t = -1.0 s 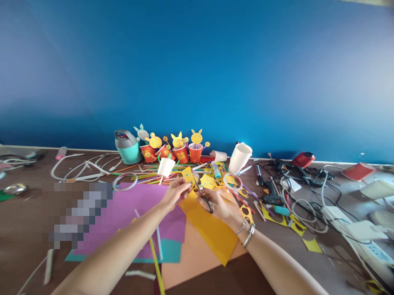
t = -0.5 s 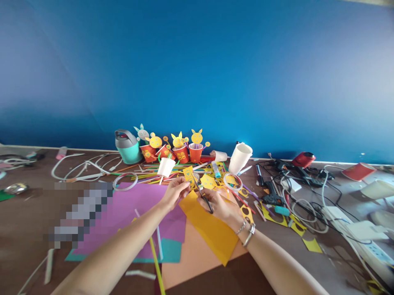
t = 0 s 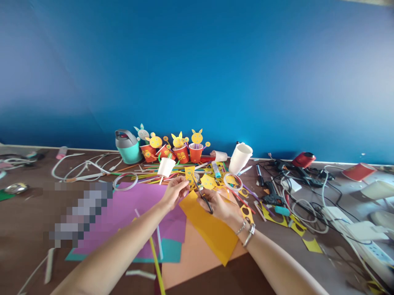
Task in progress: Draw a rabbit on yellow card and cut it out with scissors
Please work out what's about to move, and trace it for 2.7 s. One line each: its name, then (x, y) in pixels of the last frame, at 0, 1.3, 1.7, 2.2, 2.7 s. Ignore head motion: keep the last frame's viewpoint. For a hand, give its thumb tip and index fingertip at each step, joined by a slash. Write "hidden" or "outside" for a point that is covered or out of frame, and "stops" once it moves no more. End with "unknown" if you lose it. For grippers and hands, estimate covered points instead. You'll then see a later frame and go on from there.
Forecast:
left hand: (190, 181)/(186, 186) (195, 185)/(190, 191) (195, 185)/(189, 190) (193, 183)/(188, 190) (196, 186)/(192, 192)

